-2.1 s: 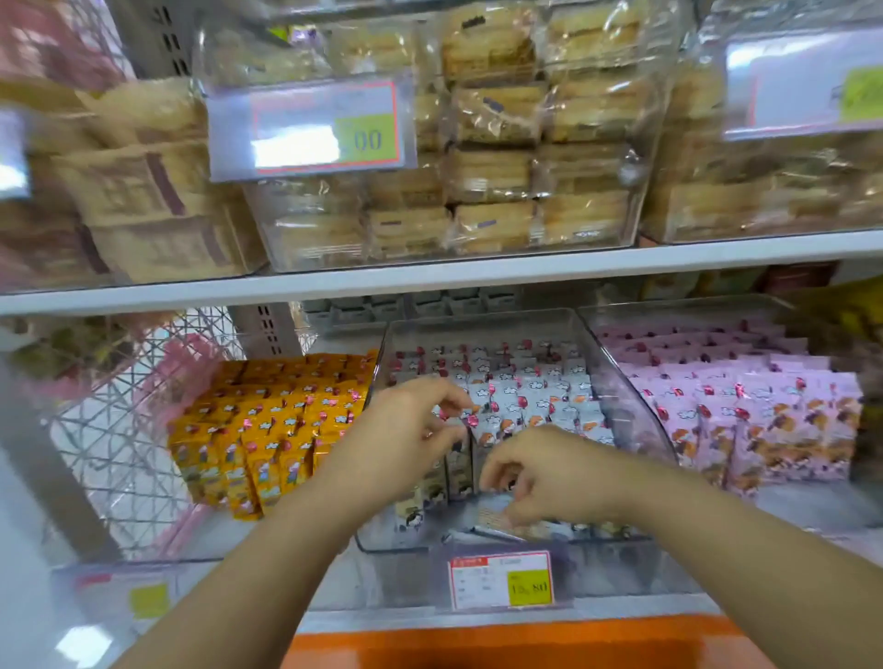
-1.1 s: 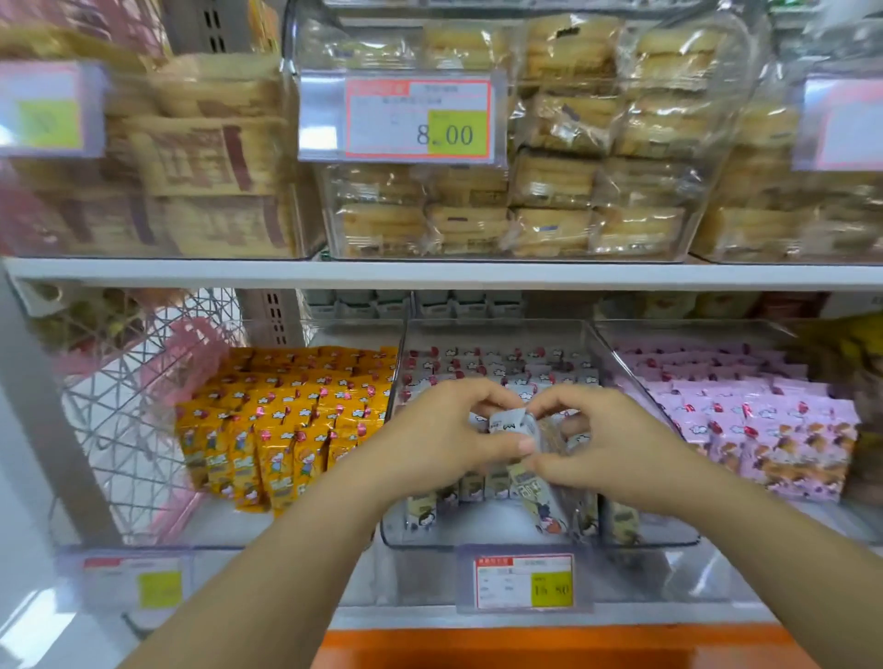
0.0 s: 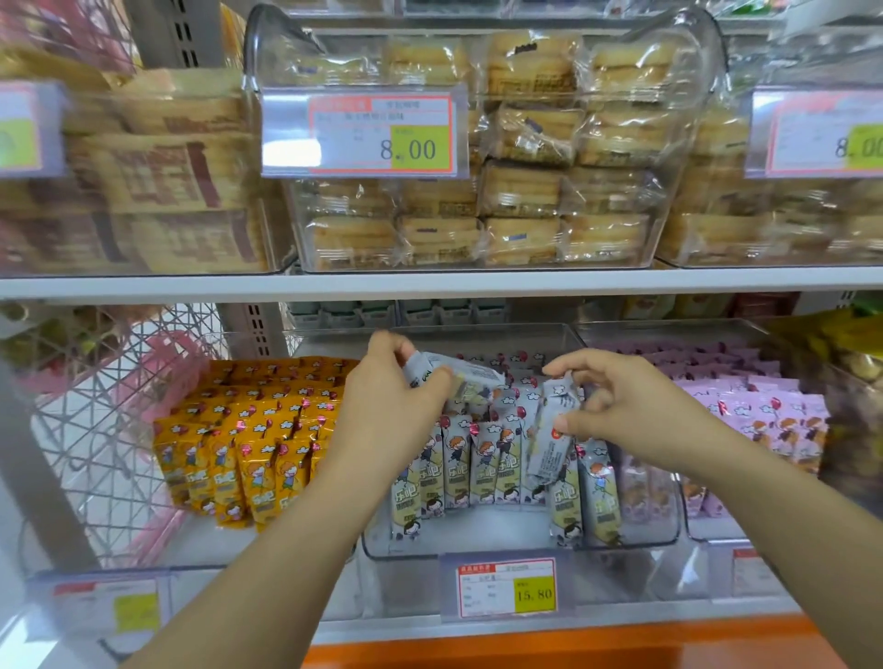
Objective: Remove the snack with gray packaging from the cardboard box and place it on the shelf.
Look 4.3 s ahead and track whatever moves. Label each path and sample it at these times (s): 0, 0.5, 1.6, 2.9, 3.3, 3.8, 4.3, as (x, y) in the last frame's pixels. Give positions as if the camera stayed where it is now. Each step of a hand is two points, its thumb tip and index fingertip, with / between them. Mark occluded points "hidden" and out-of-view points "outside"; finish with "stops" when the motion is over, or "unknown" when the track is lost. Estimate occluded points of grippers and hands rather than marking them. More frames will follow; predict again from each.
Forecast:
gray snack packet: (455, 372) (511, 407) (509, 490) (509, 468) stops
gray snack packet: (552, 430) (550, 417) (539, 492) (540, 471) stops
left hand: (445, 362)/(424, 357) (503, 436)/(490, 394) (516, 483)/(505, 477) outside outside outside outside
right hand: (543, 422)/(539, 376) (547, 410)/(575, 396) (551, 473)/(538, 455) outside outside outside outside

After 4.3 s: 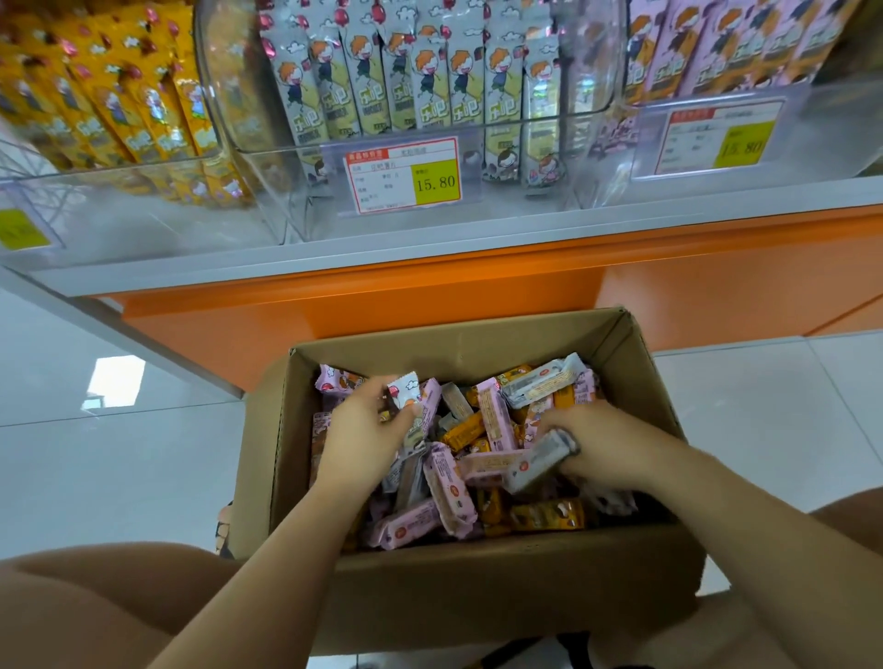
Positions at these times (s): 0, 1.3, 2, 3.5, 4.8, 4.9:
gray snack packet: (407, 408) (475, 368) outside outside (362, 102) (362, 101)
gray snack packet: (539, 459) (567, 424) outside outside (385, 75) (385, 75)
gray snack packet: (542, 381) (546, 354) outside outside outside outside
left hand: (417, 400)/(404, 370) (488, 365)/(482, 326) outside outside (362, 64)/outside (364, 63)/outside
right hand: (556, 457)/(535, 447) (560, 373)/(550, 334) outside outside outside outside

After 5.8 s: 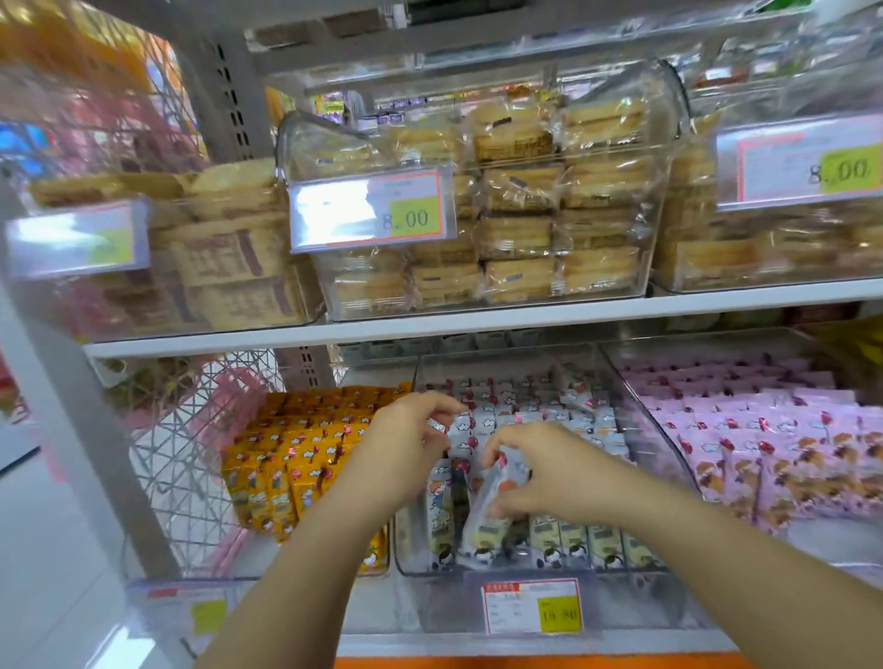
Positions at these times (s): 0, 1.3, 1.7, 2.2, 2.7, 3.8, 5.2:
gray snack packet: (440, 513) (481, 527) (476, 531) (474, 535) (480, 528) (477, 532) (463, 537)
gray snack packet: (514, 510) (514, 510) hidden hidden hidden hidden (488, 517)
gray snack packet: (493, 508) (552, 515) (520, 520) (524, 517) (527, 519) (528, 522) (522, 510)
left hand: (439, 426)/(465, 400) (506, 477)/(518, 438) (490, 479)/(507, 446) (460, 484)/(521, 438) (472, 490)/(512, 434) (462, 492)/(507, 435) (462, 494)/(493, 465)
right hand: (479, 508)/(476, 469) (537, 519)/(520, 482) (513, 520)/(493, 486) (519, 518)/(503, 486) (520, 523)/(501, 488) (519, 529)/(500, 492) (523, 496)/(515, 476)

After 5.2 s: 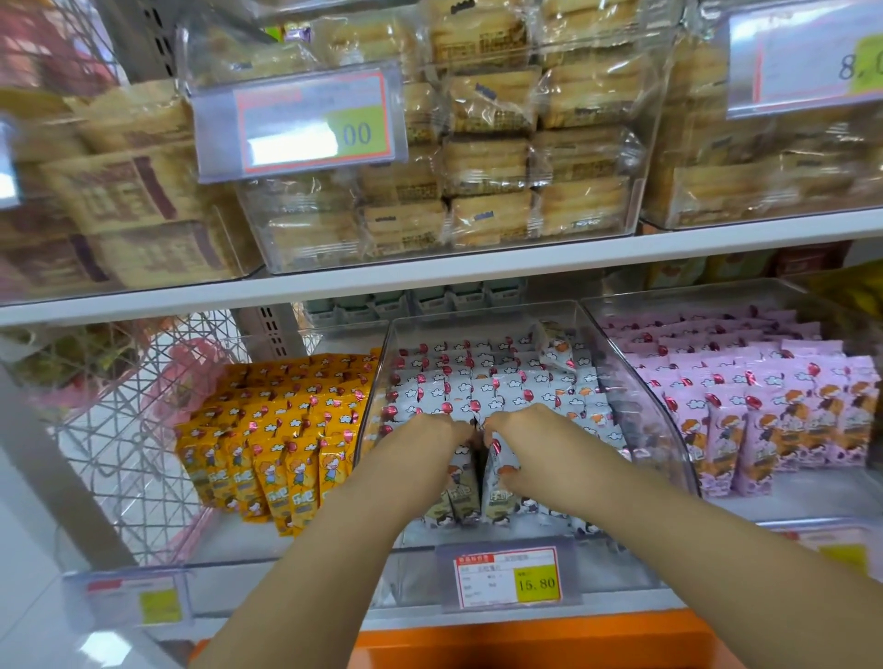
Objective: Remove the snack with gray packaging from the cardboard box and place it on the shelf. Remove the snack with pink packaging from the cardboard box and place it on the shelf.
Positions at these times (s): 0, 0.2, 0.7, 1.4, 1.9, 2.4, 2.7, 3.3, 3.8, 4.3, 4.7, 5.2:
gray snack packet: (555, 348) (555, 348) (552, 333) (563, 381) (615, 463) (618, 477) (613, 479) (610, 475) (619, 474) stops
left hand: (437, 464)/(470, 432) (434, 461)/(471, 419) (447, 463)/(465, 395) (577, 415)/(562, 338) (664, 496)/(619, 410) (622, 516)/(615, 476) (624, 503)/(604, 477) (627, 503)/(604, 499) (666, 576)/(689, 548) outside outside outside
right hand: (501, 464)/(493, 442) (504, 455)/(477, 418) (514, 382)/(512, 339) (553, 378)/(537, 333) (626, 423)/(592, 377) (646, 443)/(622, 406) (648, 443)/(629, 411) (650, 441)/(627, 420) (705, 628)/(675, 592) outside outside outside

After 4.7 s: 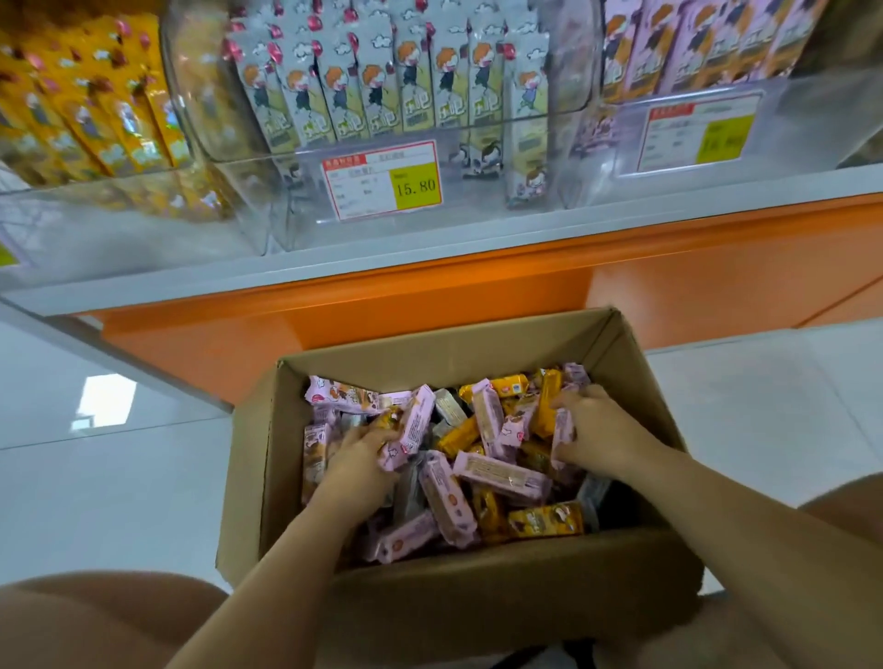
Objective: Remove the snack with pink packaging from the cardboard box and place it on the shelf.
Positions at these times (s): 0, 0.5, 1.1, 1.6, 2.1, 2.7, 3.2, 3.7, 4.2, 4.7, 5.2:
bunch of pink snack packets: (480, 452) (475, 446) (467, 439) (462, 437) (460, 407) (560, 139) outside outside outside outside outside
left hand: (394, 467)/(399, 428) (414, 448)/(411, 413) (435, 448)/(439, 415) (476, 472)/(445, 412) (458, 437)/(449, 367) (499, 247)/outside outside outside outside outside outside
right hand: (554, 450)/(545, 393) (517, 460)/(485, 404) (489, 470)/(470, 413) (467, 459)/(462, 432) (458, 440)/(455, 420) (523, 257)/(520, 151) outside outside outside outside outside

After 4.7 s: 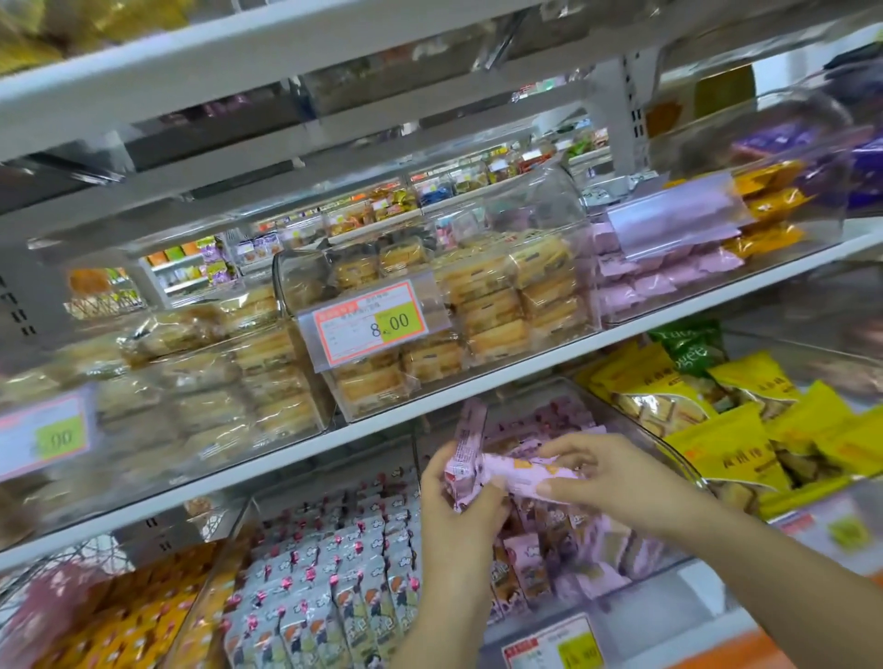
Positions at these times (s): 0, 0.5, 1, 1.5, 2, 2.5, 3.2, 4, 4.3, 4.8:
bunch of pink snack packets: (504, 469) (548, 469) (557, 491) (612, 499) (602, 531) (592, 508) (573, 492) (728, 456) (717, 461) (706, 466)
left hand: (499, 468)/(467, 438) (503, 480)/(484, 453) (519, 478)/(504, 434) (537, 542)/(543, 519) (564, 604)/(562, 546) (564, 568)/(563, 497) (523, 506)/(530, 455) (639, 561)/(656, 556) (637, 563)/(655, 547) (619, 516)/(628, 462)
right hand: (532, 491)/(528, 458) (595, 479)/(581, 451) (553, 483)/(539, 435) (592, 496)/(584, 429) (579, 531)/(573, 464) (568, 488)/(586, 436) (556, 479)/(556, 434) (699, 435)/(720, 424) (683, 441)/(693, 421) (674, 441)/(682, 403)

